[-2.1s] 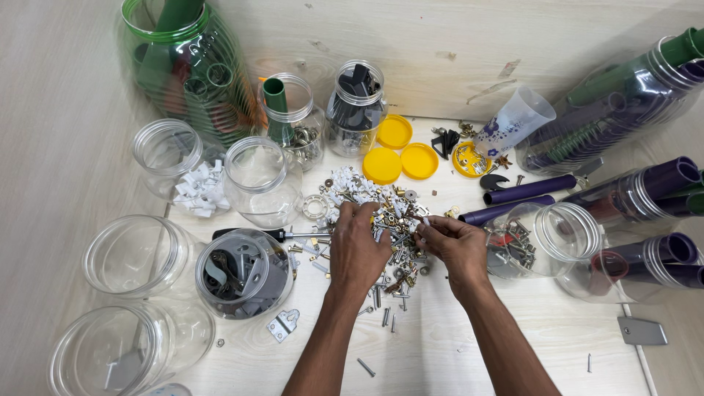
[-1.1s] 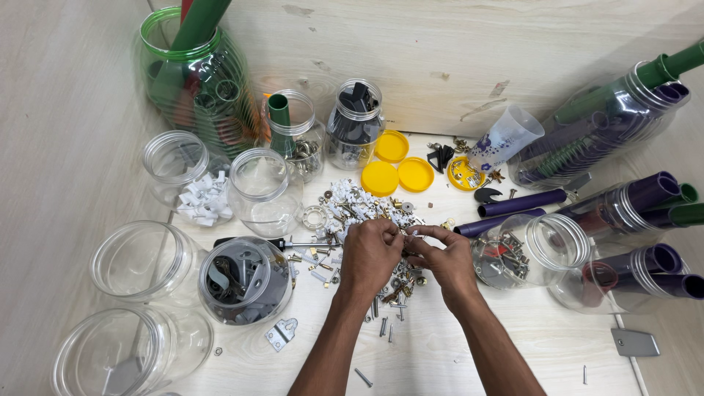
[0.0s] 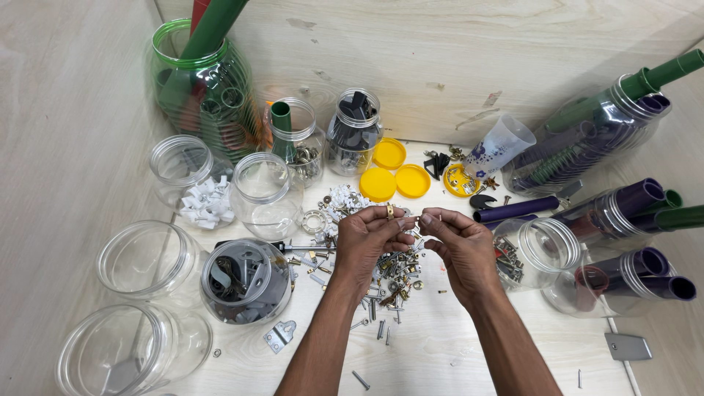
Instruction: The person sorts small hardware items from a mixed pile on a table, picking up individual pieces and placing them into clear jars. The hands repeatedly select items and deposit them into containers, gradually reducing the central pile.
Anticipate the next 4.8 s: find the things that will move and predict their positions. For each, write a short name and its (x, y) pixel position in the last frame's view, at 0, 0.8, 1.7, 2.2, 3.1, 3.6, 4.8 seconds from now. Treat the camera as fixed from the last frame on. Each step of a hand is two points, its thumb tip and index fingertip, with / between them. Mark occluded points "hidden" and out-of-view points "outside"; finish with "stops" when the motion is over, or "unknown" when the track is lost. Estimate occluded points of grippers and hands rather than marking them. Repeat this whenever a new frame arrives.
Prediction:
bronze metal latch piece: hidden (423, 218) (377, 151) (444, 175) hidden hidden hidden
small round metal fitting: hidden hidden hidden hidden hidden (395, 209) (544, 220)
left hand: (402, 219)/(403, 214) (410, 219)/(416, 228) (364, 194)/(378, 209) (399, 181)/(410, 194) (391, 229)/(381, 227) (356, 244)/(341, 220) (386, 237)/(371, 218)
right hand: (428, 220)/(426, 213) (440, 212)/(432, 206) (399, 147)/(401, 138) (455, 157)/(459, 144) (482, 221)/(482, 210) (392, 215)/(391, 204) (549, 232)/(554, 222)

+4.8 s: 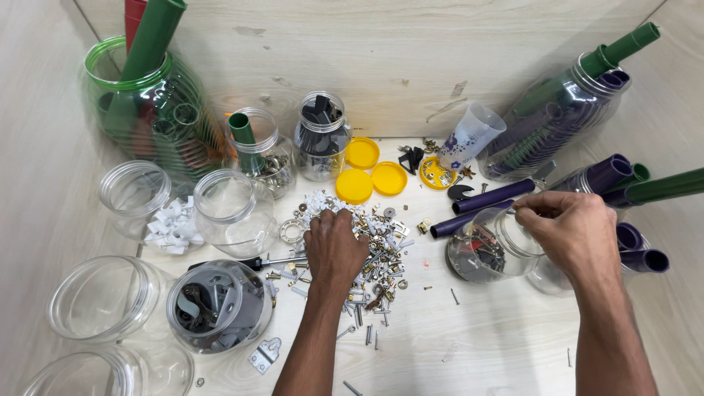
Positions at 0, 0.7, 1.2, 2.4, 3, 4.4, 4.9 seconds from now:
left hand: (362, 240)/(346, 221) (382, 221)/(378, 201) (372, 224)/(374, 213) (378, 219)/(370, 214) (358, 236)/(360, 225) (348, 296)/(328, 258) (362, 272)/(355, 250)
right hand: (522, 217)/(526, 206) (443, 232)/(442, 221) (398, 256)/(396, 248) (391, 220)/(392, 218) (393, 234)/(395, 224) (367, 301)/(381, 249) (377, 267)/(377, 258)

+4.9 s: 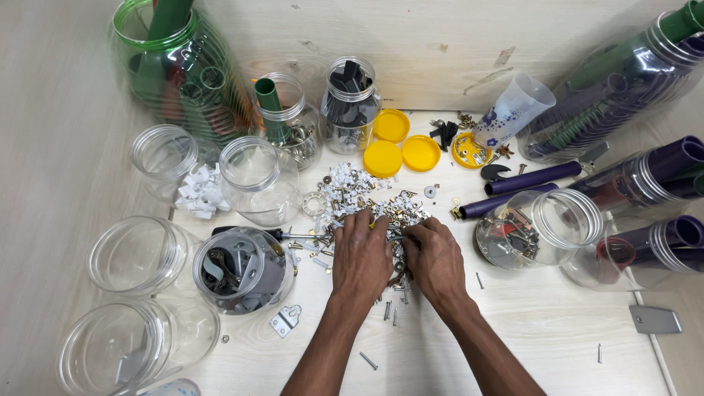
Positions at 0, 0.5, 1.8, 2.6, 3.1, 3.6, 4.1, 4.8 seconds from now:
left hand: (390, 246)/(383, 223) (407, 237)/(402, 217) (577, 210)/(567, 191) (384, 227)/(387, 217) (384, 226)/(387, 213) (384, 227)/(387, 216) (389, 220)/(388, 208) (405, 200)/(404, 196)
right hand: (405, 242)/(406, 232) (449, 210)/(444, 209) (602, 189)/(598, 191) (412, 239)/(418, 216) (412, 238)/(423, 220) (411, 238)/(413, 221) (411, 232)/(415, 226) (436, 211)/(436, 203)

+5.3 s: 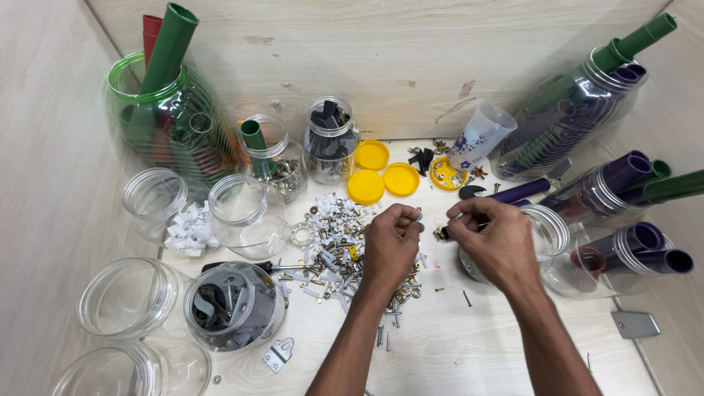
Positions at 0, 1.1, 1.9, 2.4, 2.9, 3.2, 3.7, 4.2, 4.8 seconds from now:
small metal fastener: (456, 218) (528, 213) hidden hidden hidden hidden hidden hidden hidden
left hand: (418, 224)/(419, 217) (531, 222)/(538, 216) (498, 213)/(498, 213) (393, 268)/(376, 239) (379, 262)/(379, 248) (381, 256)/(380, 249) (384, 262)/(382, 250) (392, 270)/(386, 251) (393, 266)/(388, 251)
right hand: (455, 227)/(455, 216) (541, 213)/(540, 211) (565, 231)/(573, 227) (408, 269)/(411, 251) (404, 285)/(402, 253) (403, 280)/(400, 256) (402, 278)/(403, 261) (404, 268)/(404, 258) (405, 270)/(404, 260)

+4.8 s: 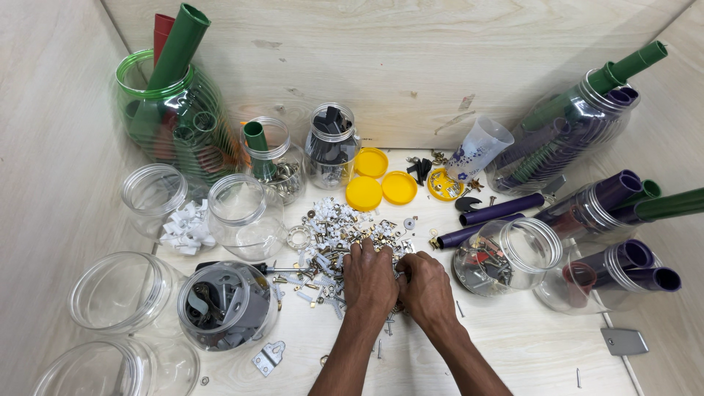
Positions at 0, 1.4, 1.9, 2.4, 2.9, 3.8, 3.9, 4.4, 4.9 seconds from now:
left hand: (390, 273)/(386, 258) (373, 227)/(369, 217) (360, 233)/(360, 233) (366, 249)/(366, 240) (368, 274)/(366, 257) (366, 269)/(364, 254) (367, 271)/(365, 254) (365, 266)/(367, 256) (375, 264)/(374, 255)
right hand: (402, 278)/(401, 267) (407, 267)/(408, 261) (410, 258)/(411, 251) (387, 277)/(387, 262) (388, 273)/(392, 262) (379, 268)/(381, 259) (379, 269)/(380, 259) (379, 266)/(383, 262) (386, 256)/(390, 257)

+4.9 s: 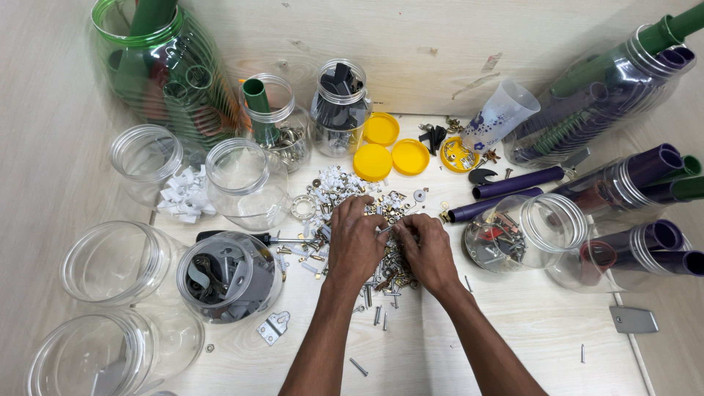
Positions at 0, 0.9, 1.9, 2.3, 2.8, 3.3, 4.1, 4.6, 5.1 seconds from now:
thin metal screw: (388, 229) (435, 196) (576, 196) hidden hidden hidden hidden hidden hidden
left hand: (385, 235)/(384, 226) (428, 198)/(432, 193) (577, 206)/(568, 198) (505, 212)/(495, 210) (390, 304)/(349, 233) (374, 308)/(325, 254) (396, 363)/(355, 287) (389, 294)/(344, 245) (345, 324)/(331, 293)
right hand: (397, 227)/(400, 228) (440, 192)/(435, 188) (593, 198)/(586, 190) (554, 201)/(558, 195) (395, 311)/(410, 231) (382, 284)/(411, 243) (391, 284)/(406, 249) (398, 279)/(413, 247) (401, 281)/(399, 274)

